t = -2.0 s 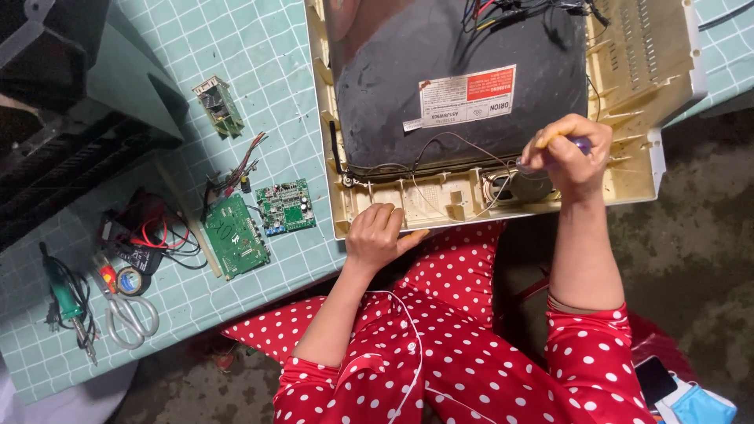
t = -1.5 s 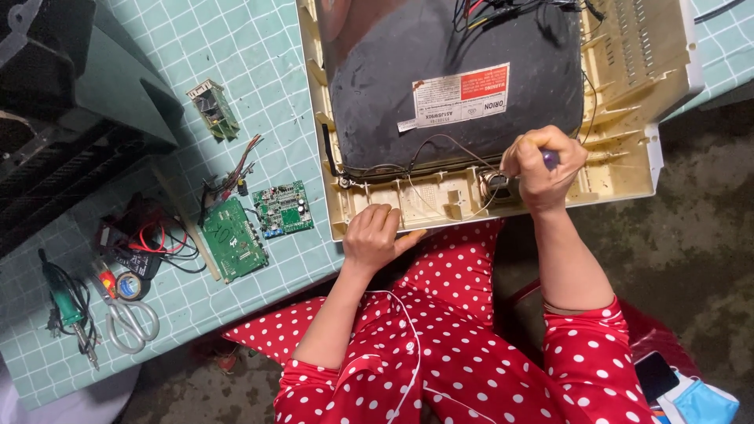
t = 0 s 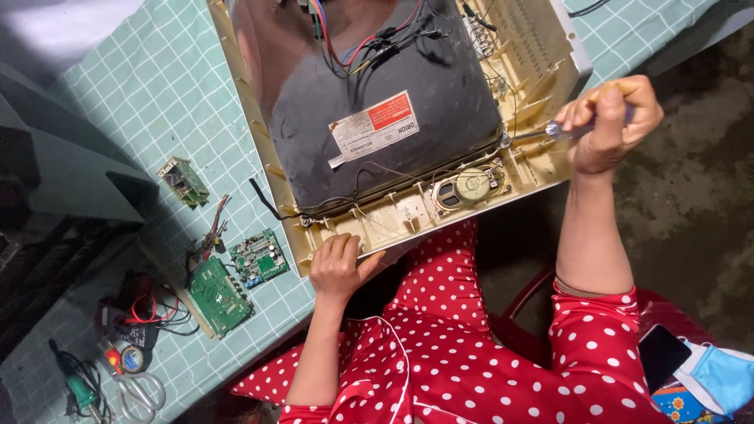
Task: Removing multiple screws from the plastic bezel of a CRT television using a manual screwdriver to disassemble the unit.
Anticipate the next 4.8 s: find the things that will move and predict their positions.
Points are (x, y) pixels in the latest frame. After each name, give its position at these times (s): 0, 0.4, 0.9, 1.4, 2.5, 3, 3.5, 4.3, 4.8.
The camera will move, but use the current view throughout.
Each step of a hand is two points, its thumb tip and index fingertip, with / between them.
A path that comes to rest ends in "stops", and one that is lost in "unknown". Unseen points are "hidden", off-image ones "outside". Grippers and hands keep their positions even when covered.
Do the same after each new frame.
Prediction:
purple clear-handled screwdriver: (557, 127) (553, 127) (553, 124) (555, 120) (555, 114) (557, 111) stops
right hand: (610, 87)/(596, 104) (600, 84)/(584, 103) (599, 80)/(587, 99) (574, 85)/(575, 87) (543, 98)/(575, 92) (557, 102)/(588, 77) (548, 102)/(580, 75) (552, 104)/(587, 73) (536, 117)/(557, 88)

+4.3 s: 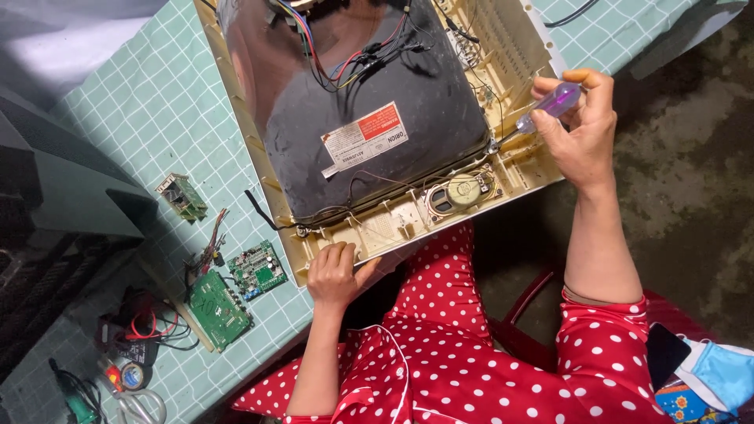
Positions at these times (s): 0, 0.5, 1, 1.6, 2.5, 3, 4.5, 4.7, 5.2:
right hand: (533, 109)/(563, 79) (520, 123)/(539, 95) (521, 129)/(539, 95) (521, 134)/(538, 92) (522, 128)/(536, 100) (521, 123)/(548, 86) (508, 127)/(517, 106) (506, 126)/(519, 100) (507, 118)/(522, 110)

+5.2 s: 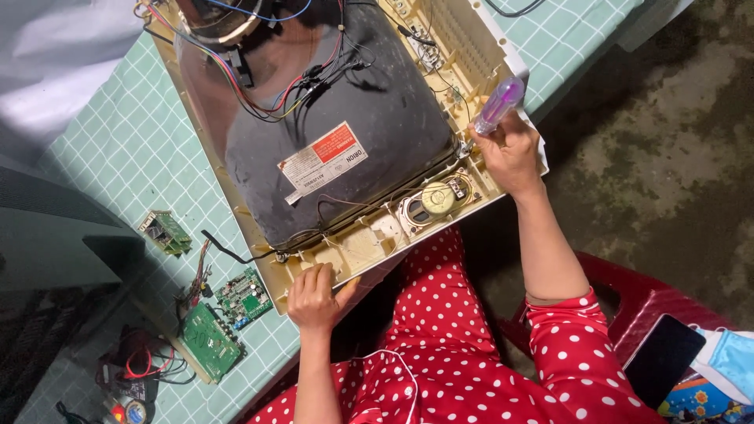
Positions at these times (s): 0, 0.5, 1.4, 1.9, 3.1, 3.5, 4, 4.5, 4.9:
purple clear-handled screwdriver: (495, 111) (503, 110) (563, 118) (569, 124) (572, 124) (576, 127) stops
left hand: (358, 279)/(332, 269) (357, 279)/(330, 269) (395, 252)/(387, 245) (470, 138)/(467, 136) (463, 143)/(464, 142) (464, 142)/(459, 140) (466, 146)/(460, 140) stops
right hand: (469, 125)/(483, 115) (474, 128)/(488, 103) (518, 114)/(540, 101) (527, 116)/(547, 103) (528, 117)/(549, 105) (532, 118)/(556, 106) stops

